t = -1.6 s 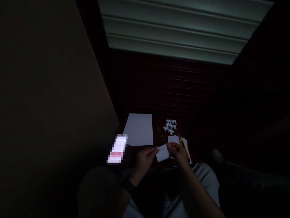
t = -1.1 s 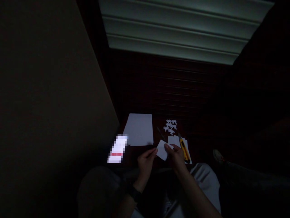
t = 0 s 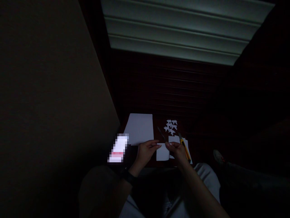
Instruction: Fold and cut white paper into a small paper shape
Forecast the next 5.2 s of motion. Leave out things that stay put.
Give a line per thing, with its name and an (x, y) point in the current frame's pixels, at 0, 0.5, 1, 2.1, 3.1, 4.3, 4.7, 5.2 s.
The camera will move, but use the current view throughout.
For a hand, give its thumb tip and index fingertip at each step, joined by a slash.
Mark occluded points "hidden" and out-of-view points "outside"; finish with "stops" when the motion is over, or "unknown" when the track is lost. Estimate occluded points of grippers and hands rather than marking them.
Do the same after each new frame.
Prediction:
folded white paper: (163, 152) (163, 153) (163, 153) (162, 152) (162, 149) (159, 147) (156, 146) (159, 153)
left hand: (160, 146)/(159, 141) (160, 146)/(161, 143) (160, 146)/(161, 143) (158, 144)/(159, 143) (159, 148)/(158, 149) (156, 143)/(157, 146) (152, 141)/(153, 143) (158, 145)/(159, 146)
right hand: (168, 144)/(168, 146) (168, 144)/(171, 149) (168, 145)/(169, 148) (168, 145)/(169, 151) (168, 146)/(168, 151) (164, 149)/(166, 154) (165, 149)/(166, 155) (164, 146)/(166, 151)

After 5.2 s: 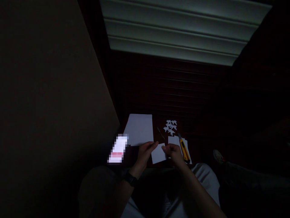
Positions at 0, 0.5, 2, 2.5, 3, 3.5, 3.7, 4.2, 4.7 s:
folded white paper: (158, 154) (158, 156) (163, 156) (166, 153) (162, 146) (161, 147) (160, 148) stops
left hand: (157, 145)/(158, 146) (159, 145)/(160, 147) (162, 148)/(163, 148) (158, 153)/(161, 155) (155, 148)/(162, 147) (155, 148)/(161, 145) (156, 150)/(160, 145) (158, 154)/(160, 145) (156, 148)/(158, 147)
right hand: (164, 147)/(165, 151) (164, 150)/(163, 151) (166, 146)/(166, 149) (171, 143)/(171, 147) (170, 143)/(166, 143) (168, 146)/(165, 144) (168, 146)/(165, 144) (169, 145)/(165, 142) (167, 150)/(165, 141)

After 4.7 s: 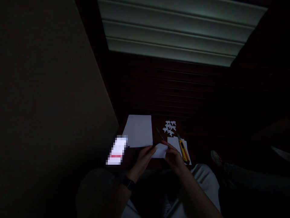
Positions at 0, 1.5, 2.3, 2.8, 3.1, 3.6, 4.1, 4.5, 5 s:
folded white paper: (160, 151) (161, 149) (159, 144) (162, 144) (161, 146) stops
right hand: (167, 150)/(164, 142) (165, 159)/(161, 155) (166, 148)/(165, 152) (166, 147)/(167, 148) stops

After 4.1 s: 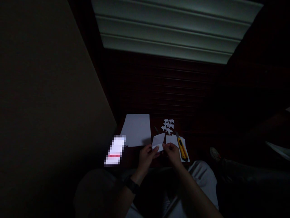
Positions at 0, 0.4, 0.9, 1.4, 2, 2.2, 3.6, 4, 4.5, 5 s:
folded white paper: (158, 143) (158, 144) (158, 144) (157, 146) (156, 147) (156, 148) (155, 161) (154, 158) stops
right hand: (165, 145)/(164, 148) (165, 145)/(165, 148) (165, 145)/(165, 148) (166, 145)/(166, 143) (163, 144)/(162, 144) (163, 144)/(162, 144) (160, 152)/(157, 145) (160, 150)/(158, 145) (159, 152)/(158, 145) (159, 153)/(158, 145)

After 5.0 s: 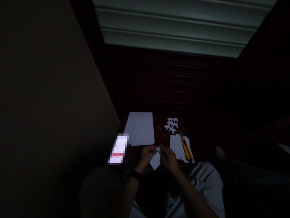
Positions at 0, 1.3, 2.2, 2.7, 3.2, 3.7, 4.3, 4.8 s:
right hand: (162, 153)/(161, 144) (162, 152)/(161, 147) (161, 146)/(160, 148) (161, 147)/(160, 147) (161, 148)/(160, 147) (161, 149)/(160, 146) stops

